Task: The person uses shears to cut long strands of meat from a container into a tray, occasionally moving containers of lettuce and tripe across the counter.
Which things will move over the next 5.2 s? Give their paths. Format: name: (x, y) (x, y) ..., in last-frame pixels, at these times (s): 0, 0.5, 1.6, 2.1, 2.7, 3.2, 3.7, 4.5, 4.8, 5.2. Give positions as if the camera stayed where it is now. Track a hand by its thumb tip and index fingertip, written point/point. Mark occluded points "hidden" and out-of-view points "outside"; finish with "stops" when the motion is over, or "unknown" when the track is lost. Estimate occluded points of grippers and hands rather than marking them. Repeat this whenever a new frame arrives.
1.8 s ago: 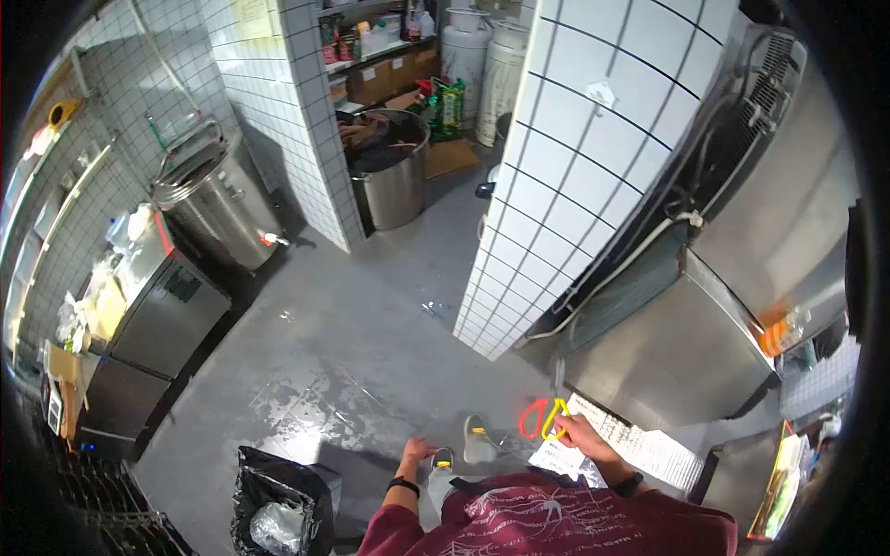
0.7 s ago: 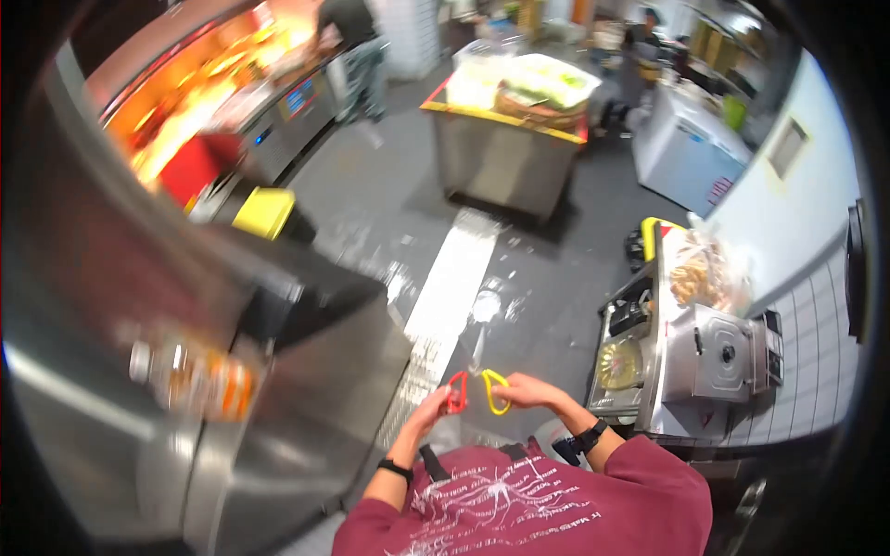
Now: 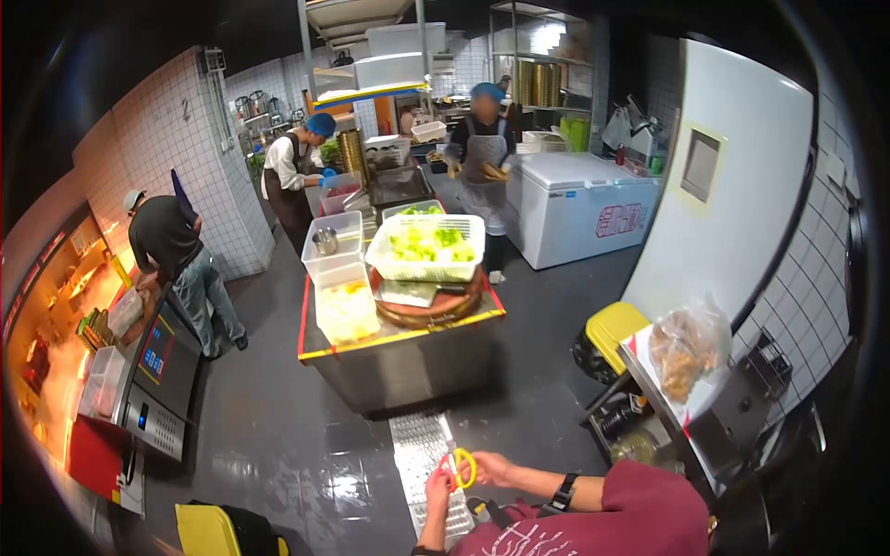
shears with red and yellow handles: (458, 461) (274, 424) hidden (109, 349) (89, 367) (86, 371) (87, 378) (89, 370) (86, 346) (88, 346)
long pink meat strand: hidden hidden hidden hidden (104, 377) (104, 377) (96, 372) (77, 346) (82, 352) (85, 353)
left hand: (444, 477)/(449, 471) (282, 438)/(287, 443) unknown
right hand: (468, 456)/(457, 468) (262, 429)/(267, 428) unknown

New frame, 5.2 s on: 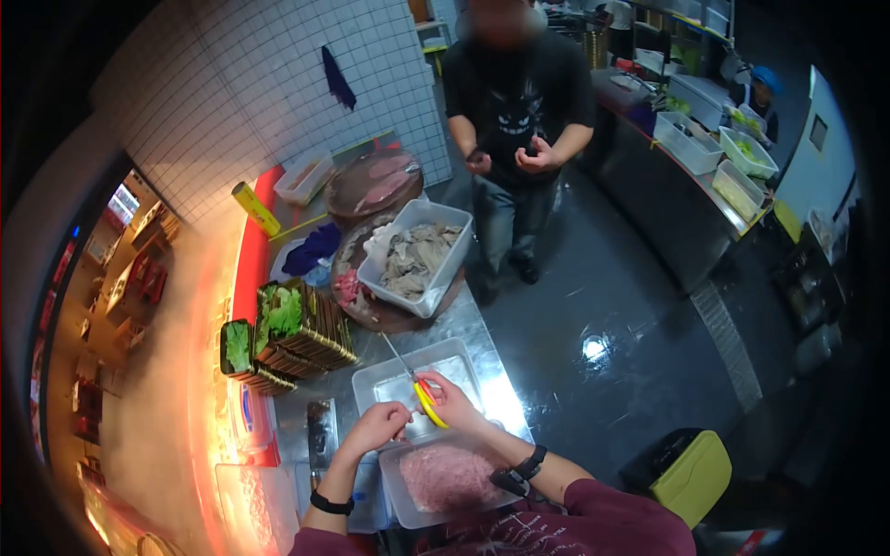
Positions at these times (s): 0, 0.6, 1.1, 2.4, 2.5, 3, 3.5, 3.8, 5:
shears with red and yellow handles: (419, 388) (429, 377) (477, 426) (414, 430) (413, 427) (418, 418) (415, 413) (414, 396) (404, 380)
long pink meat strand: (412, 414) (392, 417) (377, 405) (377, 394) (377, 392) (380, 401) (394, 416) (390, 414) (370, 416)
left hand: (406, 417)/(410, 425) (388, 417)/(394, 426) (372, 404)/(379, 414) (372, 396)/(374, 407) (372, 395)/(373, 407) (377, 402)/(376, 412) (392, 421)/(390, 431) (383, 407)/(389, 425) (366, 418)/(369, 427)
right hand: (420, 407)/(415, 376) (430, 388)/(427, 365) (495, 433)/(464, 428) (434, 438)/(398, 429) (428, 437)/(396, 425) (424, 425)/(406, 414) (421, 423)/(403, 414) (405, 415)/(407, 385) (392, 393)/(395, 370)

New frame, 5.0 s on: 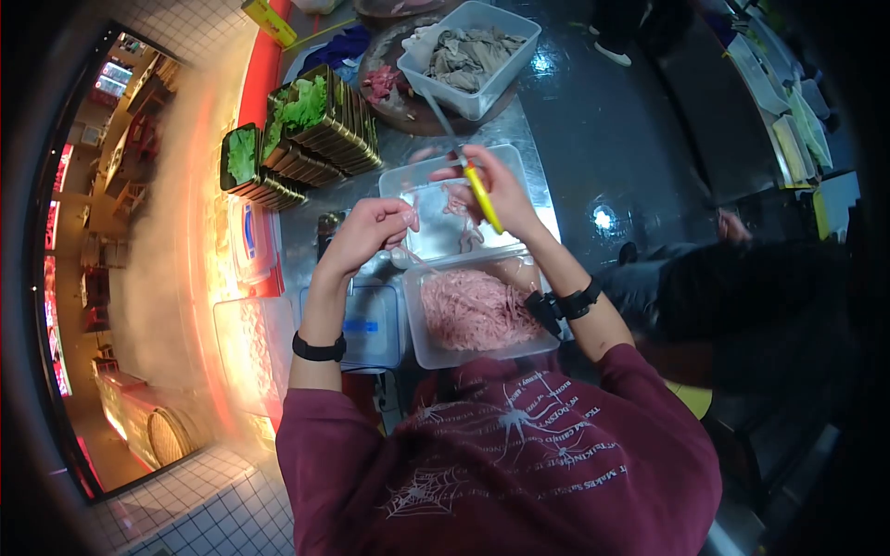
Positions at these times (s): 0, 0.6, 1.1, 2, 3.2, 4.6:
shears with red and yellow handles: (469, 170) (444, 180) (468, 177) outside outside (530, 142)
long pink meat strand: (414, 217) (426, 219) (427, 227) (374, 79) (427, 101) (402, 188)
left hand: (412, 216)/(414, 230) (422, 206)/(434, 221) (423, 236)/(425, 255) (318, 131)/(330, 150) (316, 195)/(337, 212) (319, 220)/(328, 232)
right hand: (453, 184)/(457, 157) (431, 203)/(428, 174) (442, 201)/(439, 173) outside outside (513, 145)/(511, 131)

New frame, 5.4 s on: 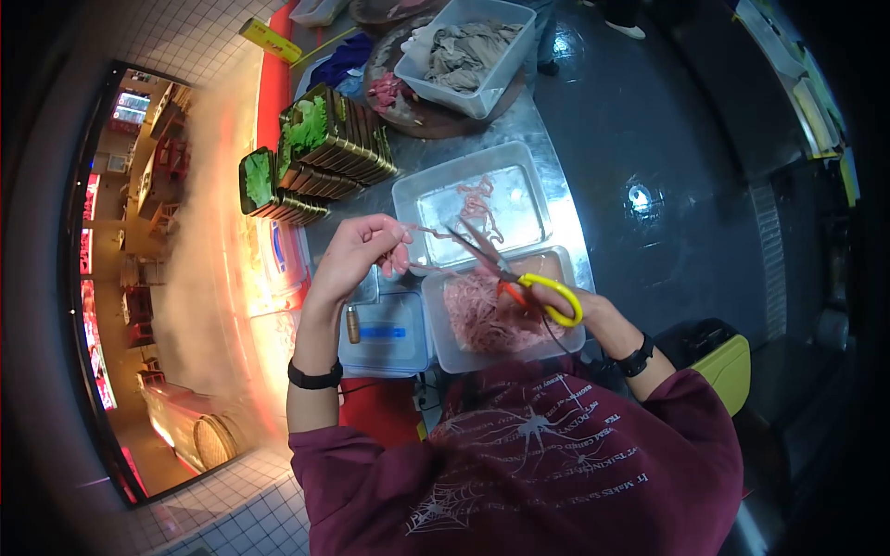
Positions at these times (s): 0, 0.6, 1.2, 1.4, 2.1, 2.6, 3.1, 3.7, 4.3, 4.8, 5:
shears with red and yellow handles: (517, 281) (473, 255) (466, 243) (478, 222) (457, 199) (456, 248) (451, 216) (506, 152) (592, 89) (623, 10) (631, 21)
long pink meat strand: (412, 229) (432, 223) (444, 235) (444, 239) (448, 248) (394, 241) (444, 280) (481, 244) (473, 228) (397, 182) (409, 187)
left hand: (401, 229)/(409, 241) (431, 223)/(432, 241) (441, 236)/(437, 255) (442, 232)/(441, 252) (448, 241)/(451, 257) (356, 207)/(366, 202) (412, 240)/(446, 235) (482, 300)/(488, 307) (432, 286)/(442, 300) (317, 270)/(333, 280) (315, 278)/(336, 280)
right hand: (527, 284)/(500, 294) (477, 262)/(444, 251) (468, 251)/(453, 268) (471, 227)/(456, 221) (445, 224)/(435, 202) (422, 260)/(421, 239) (420, 238)/(419, 214) (472, 170)/(467, 142) (555, 91)/(541, 58) (582, 2)/outside (592, 13)/outside

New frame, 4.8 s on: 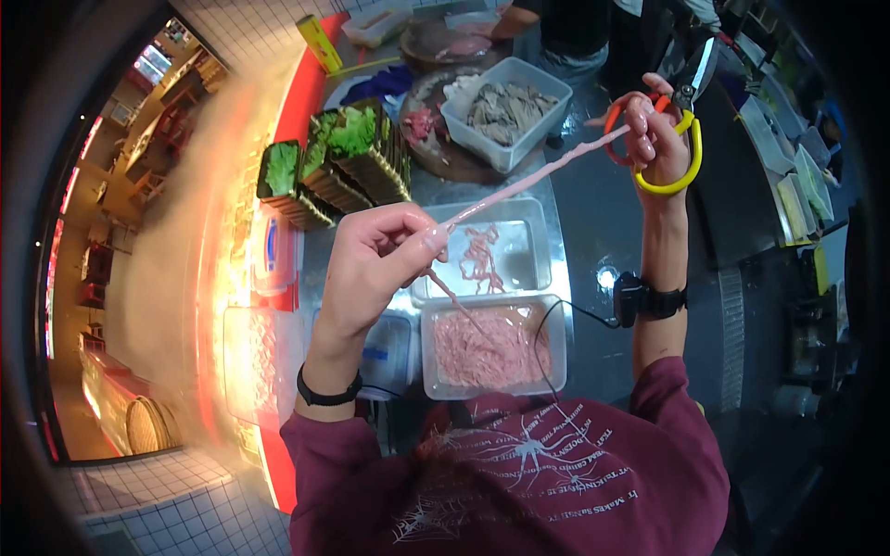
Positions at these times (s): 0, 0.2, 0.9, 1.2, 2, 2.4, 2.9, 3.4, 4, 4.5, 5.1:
shears with red and yellow handles: (673, 117) (674, 124) (594, 163) (541, 211) (557, 285) (513, 317) (499, 282) (527, 243) (513, 205) (606, 166) (586, 189)
long pink meat strand: (515, 188) (523, 194) (461, 238) (458, 242) (459, 257) (475, 244) (471, 250) (477, 264) (480, 265) (508, 237) (497, 245)
left hand: (440, 235)/(440, 251) (438, 241)/(443, 252) (382, 259)/(395, 270) (413, 244)/(423, 256) (442, 249)/(442, 257) (463, 244)/(464, 247) (474, 246)/(469, 253) (476, 240)/(474, 243) (480, 236)/(491, 238) (443, 286)/(450, 295) (431, 267)/(430, 266)
right hand: (652, 106)/(641, 79) (653, 114)/(645, 88) (573, 164)/(569, 150) (532, 210)/(540, 203) (571, 291)/(569, 268) (532, 327)/(499, 334) (503, 295)/(481, 288) (517, 259)/(514, 240) (491, 218)/(501, 201) (581, 168)/(590, 158) (567, 187)/(571, 176)

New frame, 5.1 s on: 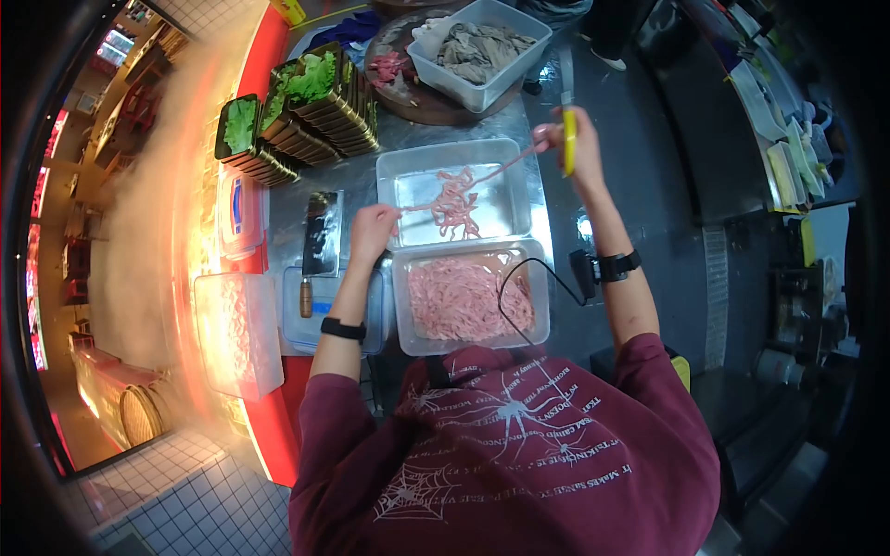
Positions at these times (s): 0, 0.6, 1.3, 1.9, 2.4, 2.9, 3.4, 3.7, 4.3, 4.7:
shears with red and yellow handles: (569, 128) (477, 174) (628, 225) (521, 294) (559, 233) (584, 147) (594, 143) (569, 150) (560, 287) (510, 303)
long pink meat strand: (470, 188) (456, 207) hidden hidden hidden hidden hidden hidden hidden hidden
thin pink meat strand: hidden hidden (447, 275) (467, 276) (489, 256) (479, 200) (479, 182) (474, 178) (453, 208) (453, 208)
left hand: (399, 215)/(398, 213) (436, 269)/(439, 264) (451, 280)/(448, 276) (460, 287)/(468, 290) (477, 274)/(490, 246) (427, 250)/(435, 257) (404, 216)/(412, 219) (410, 181)/(410, 187) (456, 285)/(448, 277) (453, 288)/(449, 283)
right hand: (548, 125)/(552, 114) (483, 180)/(475, 154) (617, 235)/(621, 193) (500, 297)/(511, 269) (516, 244)/(518, 213) (550, 157)/(553, 135) (569, 151)/(573, 128) (561, 145)/(563, 128) (553, 280)/(553, 268) (506, 309)/(504, 291)

